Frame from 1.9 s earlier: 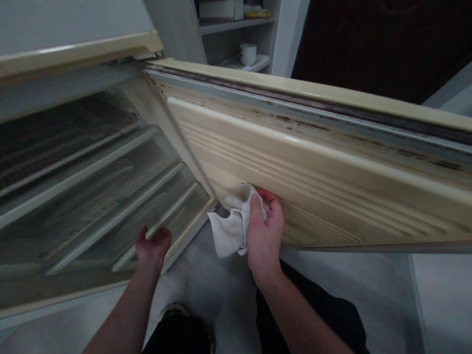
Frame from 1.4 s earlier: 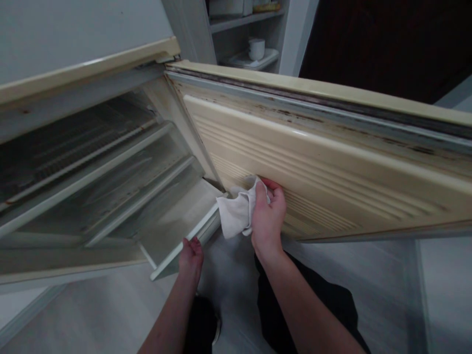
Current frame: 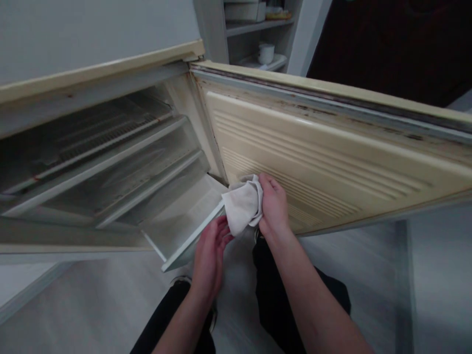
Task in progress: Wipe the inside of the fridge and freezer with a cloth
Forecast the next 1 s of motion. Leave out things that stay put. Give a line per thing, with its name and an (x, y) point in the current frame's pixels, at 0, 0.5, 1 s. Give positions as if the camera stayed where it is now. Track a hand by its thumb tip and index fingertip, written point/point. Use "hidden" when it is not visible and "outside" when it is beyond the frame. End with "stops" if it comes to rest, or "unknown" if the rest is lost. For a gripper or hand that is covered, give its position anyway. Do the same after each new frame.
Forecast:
white cloth: (243, 205) (222, 217) (216, 214)
left hand: (220, 221)/(227, 218) (213, 219)/(213, 215) (174, 222)/(178, 221)
right hand: (261, 173)/(258, 179) (228, 186)/(232, 187) (235, 186)/(241, 180)

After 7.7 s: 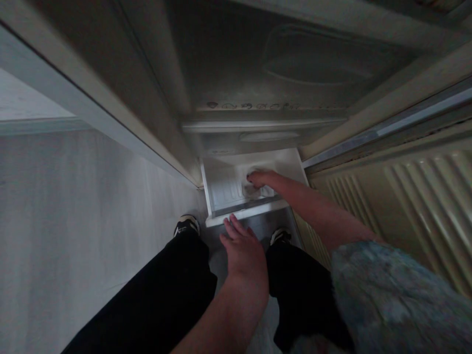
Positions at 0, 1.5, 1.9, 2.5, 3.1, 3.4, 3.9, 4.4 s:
white cloth: (257, 190) hidden hidden (296, 170) (241, 193) (248, 194) (243, 202) hidden

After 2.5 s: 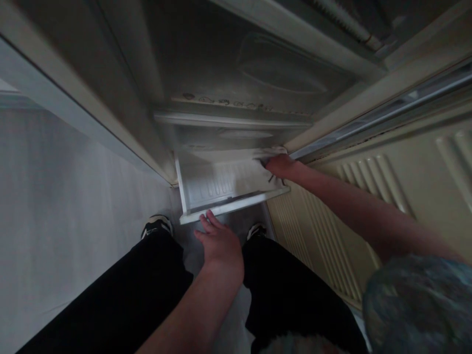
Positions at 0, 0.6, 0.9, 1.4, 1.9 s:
white cloth: (271, 169) (219, 191) (227, 192) (222, 200) hidden
right hand: (272, 170)/(270, 172) (204, 209)/(210, 215) (236, 199)/(243, 199) (220, 207)/(213, 211) unknown

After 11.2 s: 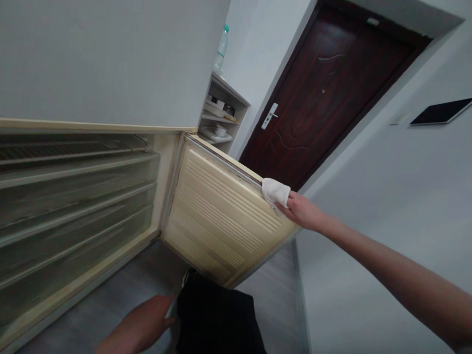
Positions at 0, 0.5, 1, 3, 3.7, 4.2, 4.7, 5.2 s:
white cloth: (274, 193) (256, 184) (195, 145) (231, 317) (292, 232) (274, 244) (269, 242) (263, 240)
left hand: (165, 319)/(174, 306) (163, 326)/(176, 313) (170, 325)/(174, 308) (231, 288)/(220, 279) (304, 239)/(295, 231) (285, 244)/(272, 235) unknown
right hand: (275, 204)/(265, 197) (257, 198)/(246, 190) (195, 156)/(200, 155) (295, 202)/(283, 205) (297, 208)/(282, 211) (300, 210)/(284, 215) stops

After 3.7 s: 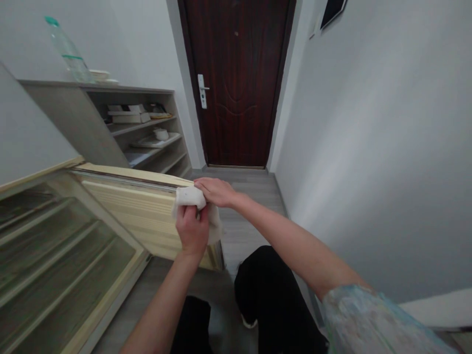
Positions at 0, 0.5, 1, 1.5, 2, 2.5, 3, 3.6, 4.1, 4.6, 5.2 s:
white cloth: (195, 205) (205, 217) (191, 219) (174, 222) (170, 220) (120, 212) (89, 202) (157, 226) (115, 220) (182, 232) (152, 227)
cream ribbed freezer door: (159, 214) (168, 209) (164, 206) (161, 213) (160, 213) (158, 214) (167, 214) (170, 209) (169, 209) (163, 205) (164, 204)
left hand: (207, 204)/(204, 201) (214, 213)/(205, 210) unknown

